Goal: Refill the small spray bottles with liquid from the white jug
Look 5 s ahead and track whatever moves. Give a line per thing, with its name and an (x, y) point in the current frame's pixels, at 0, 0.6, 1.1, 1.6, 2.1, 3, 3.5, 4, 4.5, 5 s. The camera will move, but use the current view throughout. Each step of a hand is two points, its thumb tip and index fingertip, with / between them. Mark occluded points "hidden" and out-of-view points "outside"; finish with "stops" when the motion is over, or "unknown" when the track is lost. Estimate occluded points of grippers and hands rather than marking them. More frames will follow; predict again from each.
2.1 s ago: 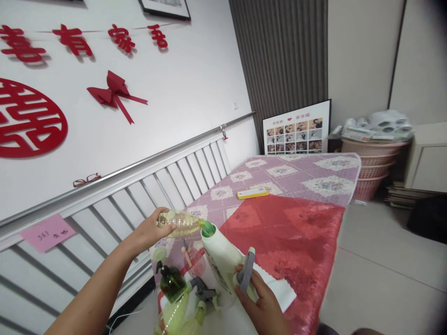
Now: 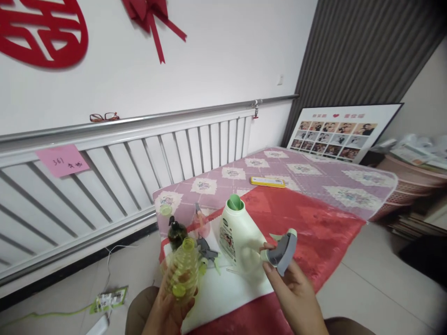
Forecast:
ribbed yellow-green spray bottle: (184, 270) (167, 278) (169, 285) (179, 293) (188, 301) (220, 276) (221, 290) (223, 289) (219, 286) (218, 284)
gray trigger spray head: (281, 252) (221, 261) (201, 252) (198, 250) (210, 258) (202, 251) stops
yellow-green spray bottle: (195, 277) (195, 277) (195, 277) hidden hidden (191, 295) (196, 296) (188, 289) (186, 283) (185, 279)
left hand: (173, 290)/(176, 265) (161, 294)/(169, 275) (168, 303)/(169, 280) unknown
right hand: (263, 262)/(261, 248) (225, 277)/(218, 270) (209, 265)/(204, 254) (203, 260)/(200, 249) (212, 265)/(209, 253) (216, 287)/(222, 257) (222, 303)/(224, 268) (221, 303)/(225, 268) (219, 302)/(221, 266) (217, 298)/(220, 263)

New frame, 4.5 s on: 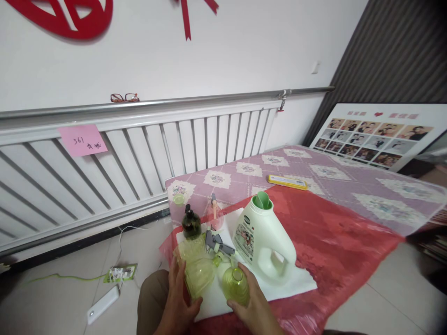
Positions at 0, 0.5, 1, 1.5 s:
left hand: (194, 294)/(185, 261) (190, 287)/(186, 258) (191, 284)/(185, 256) (194, 286)/(182, 258)

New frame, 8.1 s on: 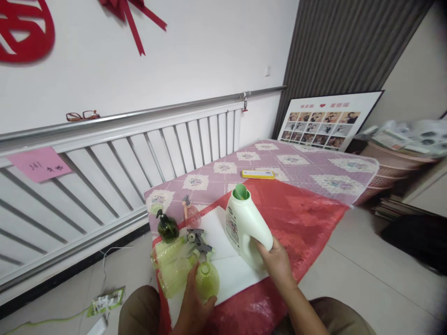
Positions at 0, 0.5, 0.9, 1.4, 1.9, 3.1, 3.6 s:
ribbed yellow-green spray bottle: (207, 280) (219, 270) stops
left hand: (208, 299)/(194, 262) (221, 287)/(207, 255) (221, 288)/(208, 257) (221, 289)/(210, 254) (220, 289)/(208, 254) (193, 228)/(201, 252) (188, 250)/(196, 246)
right hand: (256, 239)/(256, 233) (255, 238)/(257, 233) (256, 237)/(257, 234) (256, 241)/(258, 237) (258, 252)/(261, 245) (248, 230)/(245, 255) (242, 244)/(242, 248)

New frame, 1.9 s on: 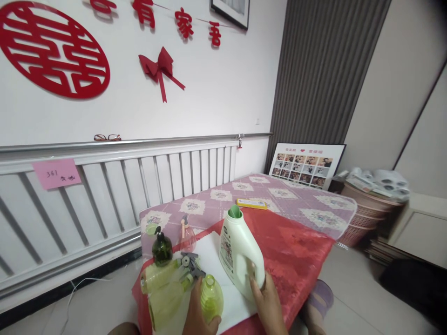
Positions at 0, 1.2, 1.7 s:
white detergent jug: (240, 255) (238, 245) (238, 245)
left hand: (211, 321)/(201, 278) (195, 235)/(200, 260) (187, 261)/(192, 260)
right hand: (250, 275)/(254, 271) (240, 239)/(238, 265) (235, 258)/(236, 263)

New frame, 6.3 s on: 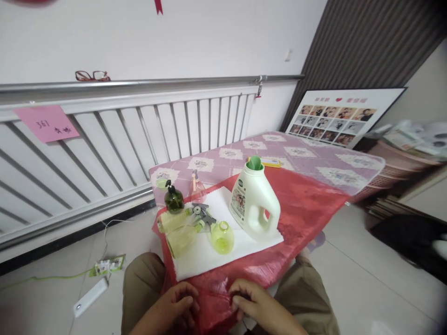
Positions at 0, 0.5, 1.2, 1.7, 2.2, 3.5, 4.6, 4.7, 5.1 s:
white detergent jug: (254, 200) (254, 200) (255, 203) (270, 197) hidden (307, 241) (311, 238) stops
left hand: (197, 297)/(197, 297) (215, 261)/(206, 234) (224, 254)/(212, 228) (222, 252)/(209, 228) stops
right hand: (233, 298)/(231, 299) (290, 224)/(294, 219) (262, 207)/(264, 204) (281, 194)/(289, 201) unknown

